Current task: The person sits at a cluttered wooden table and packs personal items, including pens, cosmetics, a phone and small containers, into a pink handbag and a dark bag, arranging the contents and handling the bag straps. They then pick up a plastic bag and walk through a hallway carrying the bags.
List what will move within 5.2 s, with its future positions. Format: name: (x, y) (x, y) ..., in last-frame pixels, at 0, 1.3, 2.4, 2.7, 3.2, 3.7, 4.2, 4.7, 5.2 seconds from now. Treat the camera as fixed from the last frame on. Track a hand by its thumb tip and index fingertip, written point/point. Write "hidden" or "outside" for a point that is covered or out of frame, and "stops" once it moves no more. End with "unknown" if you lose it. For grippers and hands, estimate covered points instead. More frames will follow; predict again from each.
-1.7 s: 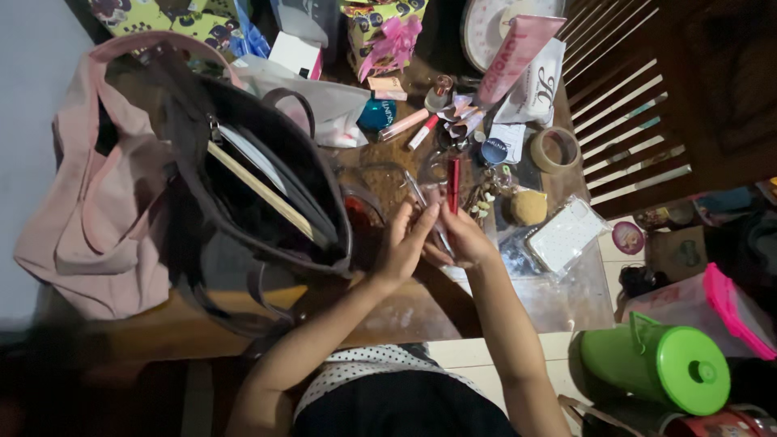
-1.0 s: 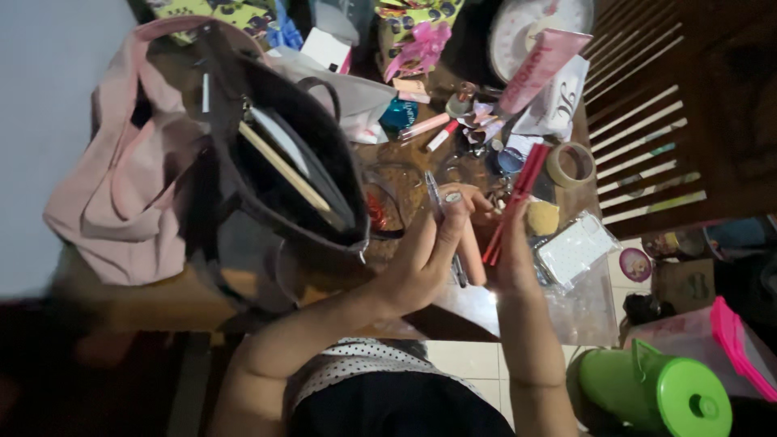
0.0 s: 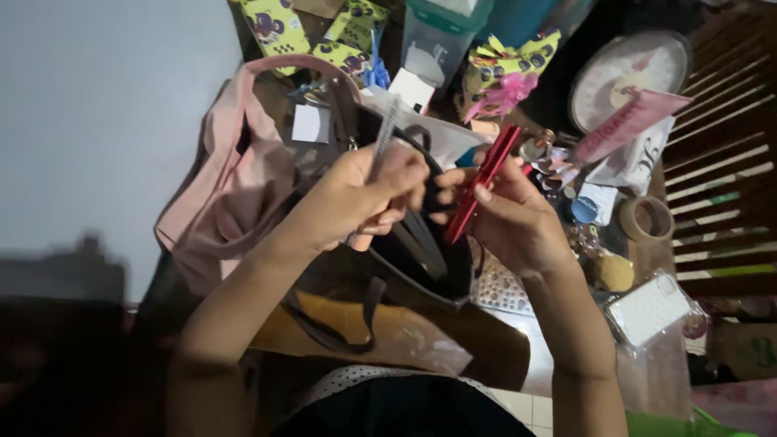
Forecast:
red metallic cosmetic pens: (483, 183) (336, 200) hidden hidden (327, 229) (327, 229) (327, 229) (327, 229) hidden
peach cosmetic tube: (368, 228) (301, 212) (321, 194) (327, 189) (343, 159) hidden hidden hidden hidden
clear gray pen: (378, 158) (293, 197) (313, 188) (324, 178) (289, 182) (298, 171) (308, 171) (370, 177) hidden
dark brown tote bag: (407, 237) (380, 234) (394, 229) (396, 229) (386, 221) stops
left hand: (418, 172)/(419, 181) (313, 230)/(315, 227) (327, 213)/(339, 184) (332, 211)/(339, 151) (306, 193)/(306, 135) (311, 188)/(310, 129) (320, 194)/(310, 126) (314, 207)/(294, 127) (311, 201)/(298, 128)
right hand: (483, 189)/(477, 163) (338, 225)/(339, 215) (341, 177)/(323, 155) (329, 197)/(325, 172) (372, 129)/(379, 116) (345, 226)/(342, 205) (313, 170)/(306, 148) (377, 128)/(382, 125) (344, 216)/(341, 204)

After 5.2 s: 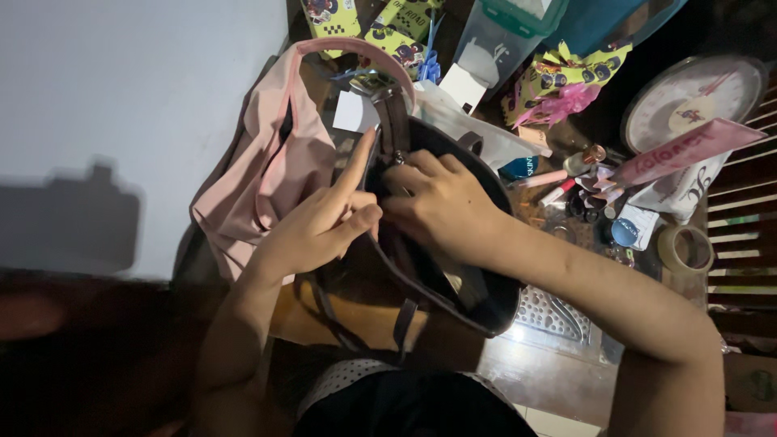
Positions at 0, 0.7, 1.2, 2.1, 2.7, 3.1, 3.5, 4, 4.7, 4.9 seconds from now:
pale pink lip gloss tube: (541, 178) (541, 178) (541, 178) (541, 178) (541, 178) (554, 180) (569, 181) (588, 183) (668, 261) (659, 287)
white lip tube with red cap: (557, 193) (557, 193) (557, 193) (557, 193) (557, 193) (565, 192) (575, 191) (609, 179) (698, 226) (688, 243)
dark brown tote bag: (442, 237) (441, 233) (439, 233) (430, 210) stops
left hand: (378, 212)/(367, 129) (388, 209)/(375, 129) (391, 212)/(379, 129) (548, 257)/(539, 205) (643, 263)/(633, 228) (583, 205)/(575, 171) (564, 201)/(555, 184) (608, 187)/(597, 190) (684, 229)/(676, 242) (649, 233)/(666, 233)
right hand: (397, 224)/(395, 211) (411, 203)/(404, 188) (417, 226)/(408, 212) (548, 275)/(542, 262) (690, 224)/(690, 214) (650, 235)/(664, 228) (636, 235)/(653, 227) (643, 238)/(654, 229) (699, 254)/(691, 241) (717, 268)/(708, 243)

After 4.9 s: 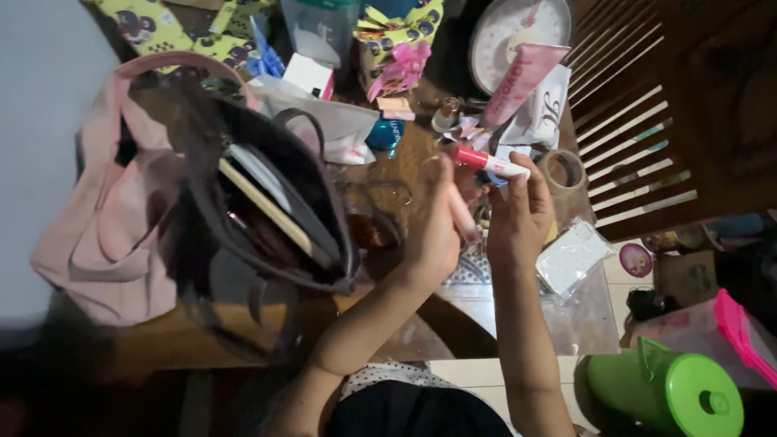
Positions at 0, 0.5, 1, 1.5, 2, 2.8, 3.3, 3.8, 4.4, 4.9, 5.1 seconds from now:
pale pink lip gloss tube: (459, 209) (254, 240) (197, 191) (219, 238) hidden hidden hidden hidden hidden hidden hidden
white lip tube with red cap: (490, 163) (423, 176) (262, 217) (272, 224) (247, 209) hidden hidden hidden hidden hidden hidden
dark brown tote bag: (265, 200) (265, 200) (277, 200) (295, 206) (288, 207) (288, 209) (275, 207) (297, 206) (283, 187) (272, 171) (271, 171)
left hand: (437, 162)/(459, 158) (205, 212)/(248, 198) (218, 192)/(201, 148) (216, 215)/(200, 221) (213, 193)/(210, 197) (182, 167)/(183, 189) (205, 166)/(210, 153) (166, 159)/(178, 120) (143, 124)/(196, 109) (146, 96)/(185, 92) (147, 92)/(182, 90)
right hand: (523, 179)/(516, 159) (466, 180)/(454, 162) (286, 223)/(272, 193) (299, 229)/(284, 206) (266, 213)/(246, 189) (288, 139)/(282, 129) (361, 204)/(357, 187) (353, 320)/(357, 229) (300, 305)/(324, 218) (271, 278)/(299, 197) (272, 280)/(295, 195)

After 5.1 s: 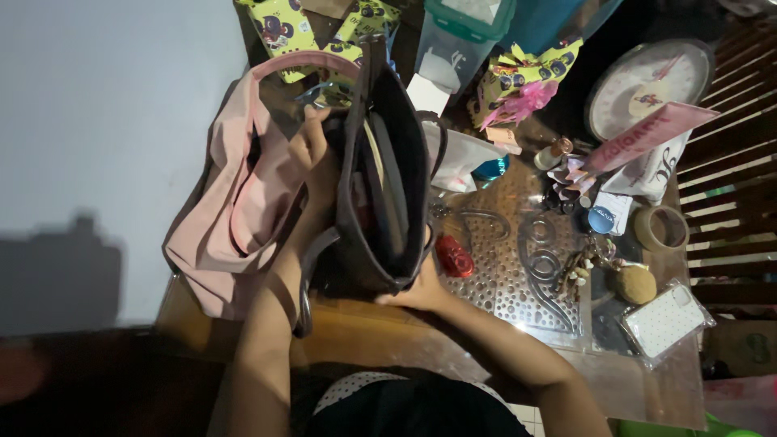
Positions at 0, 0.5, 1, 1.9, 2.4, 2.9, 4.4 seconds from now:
dark brown tote bag: (380, 188) (375, 192) (380, 192) (377, 189) (381, 192) (376, 191) (357, 179)
left hand: (310, 109)/(333, 108) (376, 50)/(358, 49) (372, 20)/(361, 30) (371, 24)/(371, 43) (370, 27)/(367, 44) (367, 27)/(362, 43) (364, 13)/(357, 25)
right hand: (382, 303)/(414, 221) (414, 133)/(417, 119) (374, 95)/(375, 90) (366, 81)/(374, 58) (366, 86)/(372, 56) (374, 93)/(381, 85) (396, 232)/(381, 210)

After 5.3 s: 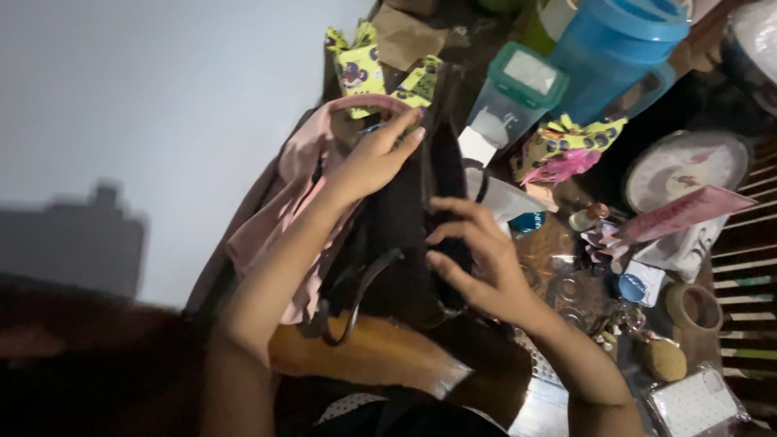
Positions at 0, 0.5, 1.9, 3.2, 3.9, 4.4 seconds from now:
dark brown tote bag: (407, 218) (425, 230) stops
pink handbag: (291, 200) (291, 225) (277, 217) (725, 293) (558, 319) (554, 331)
left hand: (419, 135)/(415, 105) (301, 193)/(264, 145) (257, 237)/(251, 225) (769, 348)/outside (548, 288)/(555, 261) (576, 340)/(574, 277)
right hand: (431, 259)/(435, 239) (279, 290)/(278, 239) (296, 256)/(320, 203) outside (597, 326)/(598, 305) (591, 308)/(638, 284)

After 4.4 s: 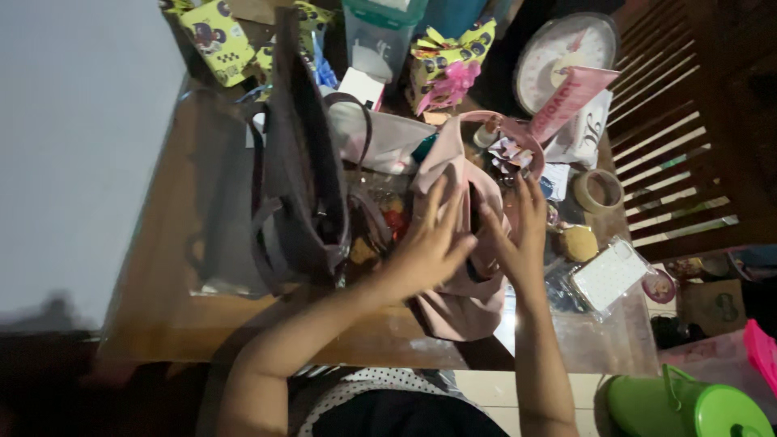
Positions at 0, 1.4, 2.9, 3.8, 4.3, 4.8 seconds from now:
dark brown tote bag: (303, 182) (268, 162) (175, 201) stops
pink handbag: (461, 243) (462, 223) (462, 223) (462, 223) (461, 249) (460, 248)
small shiny red container: (395, 223) (395, 223) hidden (410, 221) (516, 228) (499, 235)
left hand: (472, 243)/(457, 184) (251, 182)/(230, 136) (338, 228)/(322, 179) (384, 215)/(385, 193) (461, 178)/(457, 156) (453, 168)/(472, 140)
right hand: (483, 210)/(519, 175) (275, 175)/(271, 125) (314, 226)/(308, 192) (400, 233)/(415, 208) (494, 219)/(510, 212) (475, 229)/(493, 220)

